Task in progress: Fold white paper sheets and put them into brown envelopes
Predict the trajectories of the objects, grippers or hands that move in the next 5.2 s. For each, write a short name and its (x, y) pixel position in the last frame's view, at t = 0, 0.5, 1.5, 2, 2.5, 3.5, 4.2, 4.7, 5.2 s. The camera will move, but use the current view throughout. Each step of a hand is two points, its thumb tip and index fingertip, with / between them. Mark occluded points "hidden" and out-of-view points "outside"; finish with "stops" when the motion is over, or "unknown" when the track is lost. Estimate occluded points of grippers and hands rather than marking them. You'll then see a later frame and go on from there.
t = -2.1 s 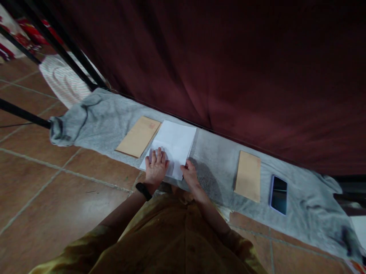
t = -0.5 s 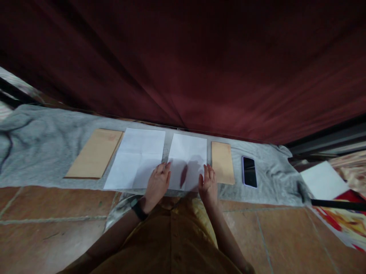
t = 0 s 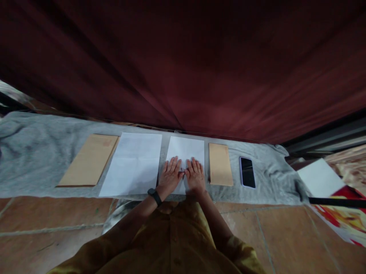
white paper sheet: (185, 164) (185, 164) (185, 163) (184, 164) (183, 160) (183, 179) (181, 177) (179, 173) (182, 163)
left hand: (182, 172)/(181, 161) (172, 166)/(171, 157) (170, 162)/(169, 164) (170, 162)/(168, 164) unknown
right hand: (186, 170)/(187, 161) (193, 174)/(196, 163) (191, 173)/(192, 163) (197, 167)/(203, 158) (202, 163)/(201, 162) (204, 186)/(198, 177) (201, 188)/(194, 181) (200, 184)/(195, 180) (200, 176)/(198, 177)

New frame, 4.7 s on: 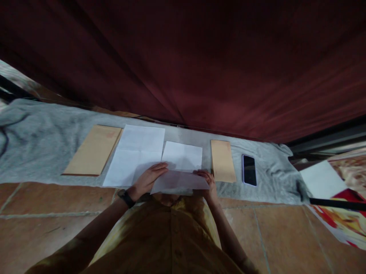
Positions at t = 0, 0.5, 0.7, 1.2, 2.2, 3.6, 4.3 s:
white paper sheet: (181, 167) (184, 158) (184, 156) (184, 157) stops
left hand: (162, 178)/(170, 172) (165, 165)/(163, 153) (165, 164)/(162, 151) (165, 163)/(162, 151) (166, 165)/(164, 153) (186, 165)/(186, 155) (182, 168)/(181, 157)
right hand: (201, 180)/(197, 175) (201, 171)/(199, 173) (201, 170)/(200, 172) (201, 169)/(200, 172) (201, 170)/(201, 164) (183, 168)/(185, 156) (188, 166)/(190, 156)

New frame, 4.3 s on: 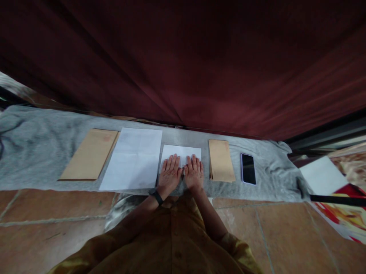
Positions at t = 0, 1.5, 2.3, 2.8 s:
left hand: (180, 169)/(179, 158) (178, 172)/(177, 160) (182, 161)/(179, 150) (178, 164)/(175, 153)
right hand: (186, 167)/(188, 157) (188, 161)/(191, 152) (188, 161)/(192, 152) (191, 161)/(195, 152)

